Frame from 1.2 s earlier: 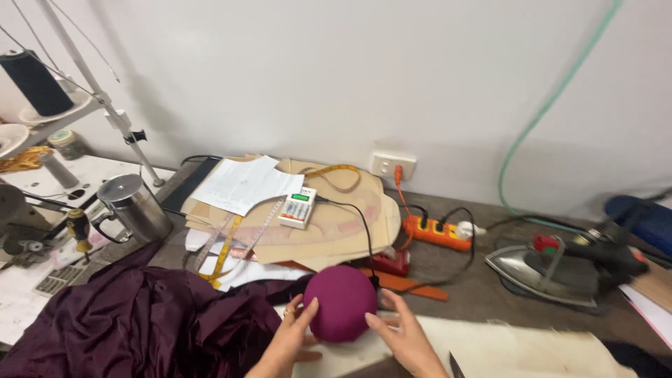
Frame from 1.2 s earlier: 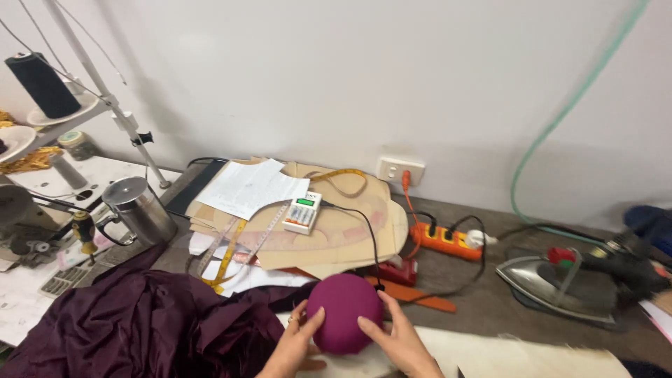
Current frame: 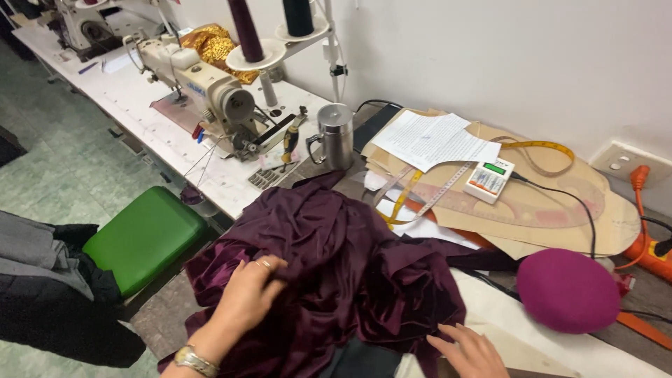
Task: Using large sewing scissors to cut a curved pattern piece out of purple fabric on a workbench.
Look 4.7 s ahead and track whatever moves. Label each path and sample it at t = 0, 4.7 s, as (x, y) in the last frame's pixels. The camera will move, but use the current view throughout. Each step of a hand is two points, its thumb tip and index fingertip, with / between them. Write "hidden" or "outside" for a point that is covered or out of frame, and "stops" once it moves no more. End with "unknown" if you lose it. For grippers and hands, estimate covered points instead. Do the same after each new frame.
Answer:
large crumpled purple velvet fabric: (320, 278) (380, 292)
left hand: (281, 284)/(285, 271) outside/(433, 365)
right hand: outside/(432, 336) outside

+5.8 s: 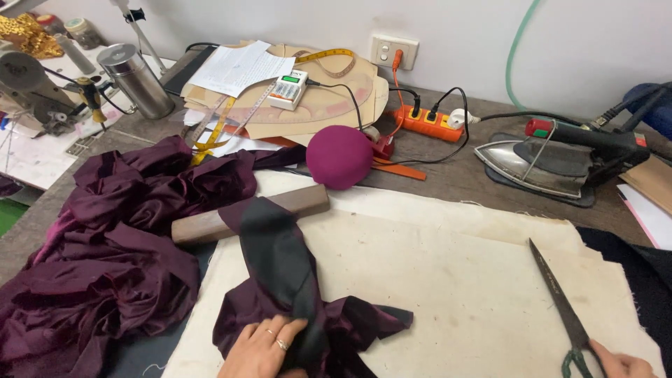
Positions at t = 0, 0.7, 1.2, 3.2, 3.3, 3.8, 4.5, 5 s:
large green-handled scissors: hidden (575, 336) (575, 336) (575, 336) (575, 336) (575, 336) (575, 336) (567, 313)
wooden block: (250, 214) (275, 202) stops
purple fabric piece with black curved pattern: (326, 331) (333, 318) (368, 336) (359, 296) stops
purple velvet piece with black patches: (275, 257) (250, 250) (207, 234) stops
left hand: (295, 352)/(300, 317) (208, 262)/(221, 253) (323, 277)/(338, 225) outside outside (384, 343)/(380, 299) outside (407, 371)/(410, 321)

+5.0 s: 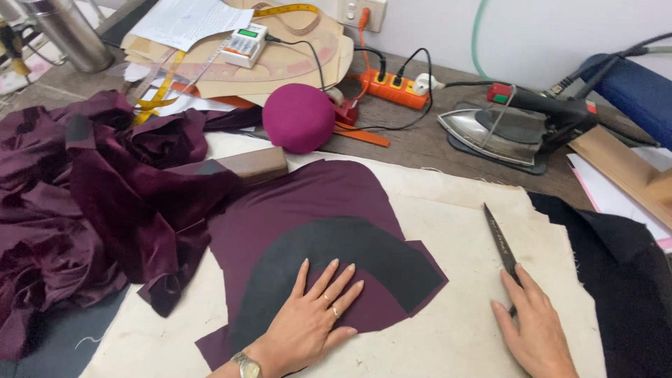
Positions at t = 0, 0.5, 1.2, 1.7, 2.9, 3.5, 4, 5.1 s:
large green-handled scissors: (512, 271) (522, 295) (492, 376) outside outside outside outside outside
left hand: (359, 330)/(363, 282) (356, 324)/(367, 279) (340, 315)/(361, 285) (363, 349)/(383, 320) stops
right hand: (496, 308)/(504, 273) (528, 345)/(535, 298) (467, 377)/outside outside outside outside outside outside

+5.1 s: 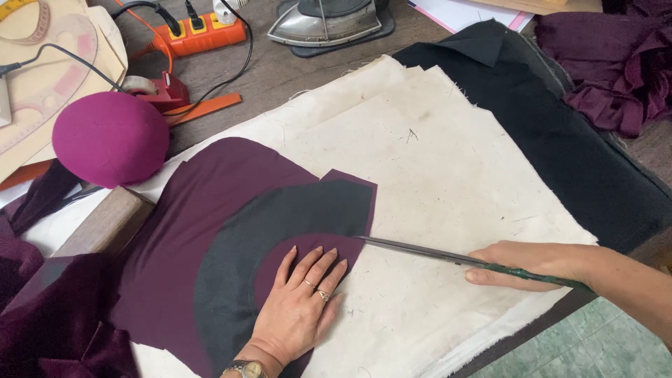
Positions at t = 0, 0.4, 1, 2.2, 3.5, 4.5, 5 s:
large green-handled scissors: (470, 261) (471, 263) (461, 259) (448, 248) (447, 249) (438, 242) (441, 242)
right hand: (466, 277)/(490, 282) (465, 277)/(484, 291) (452, 277)/(474, 281) (442, 264)/(467, 267) (442, 264)/(462, 272) (434, 259)/(457, 262) (436, 258)/(461, 266)

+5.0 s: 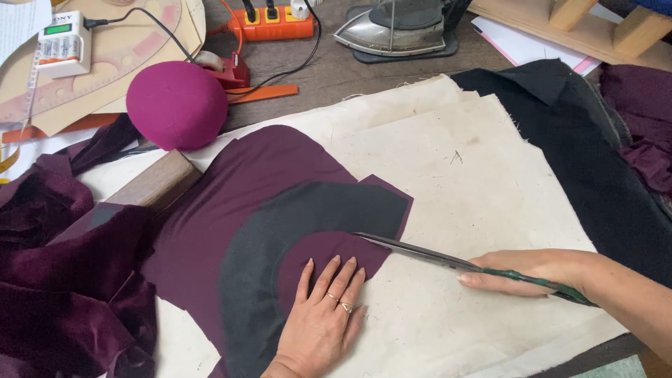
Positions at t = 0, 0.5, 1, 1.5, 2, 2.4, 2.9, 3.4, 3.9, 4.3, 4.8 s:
large green-handled scissors: (470, 267) (458, 257) (460, 254) (451, 243) (449, 240) (449, 235) (441, 230) (440, 223) (426, 215) (427, 213) (421, 209)
left hand: (366, 308)/(364, 270) (366, 309)/(364, 269) (367, 309)/(364, 270) (367, 309)/(363, 269) (367, 308)/(363, 269) (367, 308)/(363, 269) (367, 309)/(363, 270) (342, 302)/(338, 266) (315, 301)/(309, 267) stops
right hand: (463, 281)/(486, 295) (450, 271)/(476, 282) (454, 267)/(478, 281) (444, 257)/(473, 262) (444, 255)/(474, 257) (443, 250)/(471, 256) (437, 246)/(467, 242) (438, 239)/(467, 240) (426, 230)/(452, 231) (429, 229)/(456, 224) (422, 225)/(444, 227)

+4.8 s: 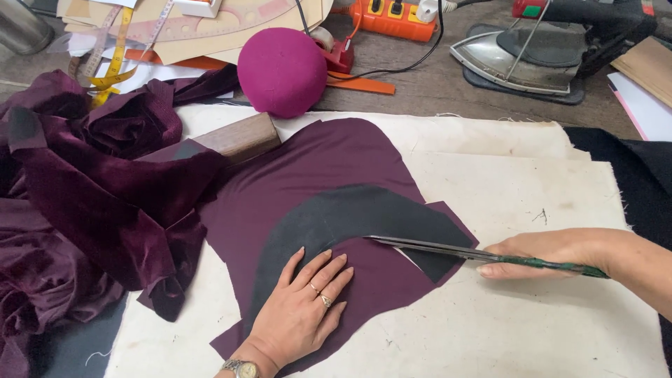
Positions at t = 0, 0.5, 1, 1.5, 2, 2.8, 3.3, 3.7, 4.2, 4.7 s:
large green-handled scissors: (486, 256) (486, 257) (484, 254) (482, 248) (487, 252) (469, 225) (465, 218) (461, 212) (448, 204) (448, 205)
left hand: (346, 304)/(354, 269) (345, 305)/(353, 270) (345, 304)/(353, 271) (345, 305)/(353, 272) (344, 305)/(352, 271) (377, 310)/(375, 275) (378, 312)/(376, 277) stops
right hand: (483, 273)/(506, 284) (483, 274)/(500, 284) (480, 269)/(504, 279) (478, 264)/(510, 266) (486, 269)/(512, 278) (467, 241)/(493, 242) (465, 235)/(493, 236) (461, 229)/(486, 232) (449, 222)/(474, 216) (449, 223)/(474, 215)

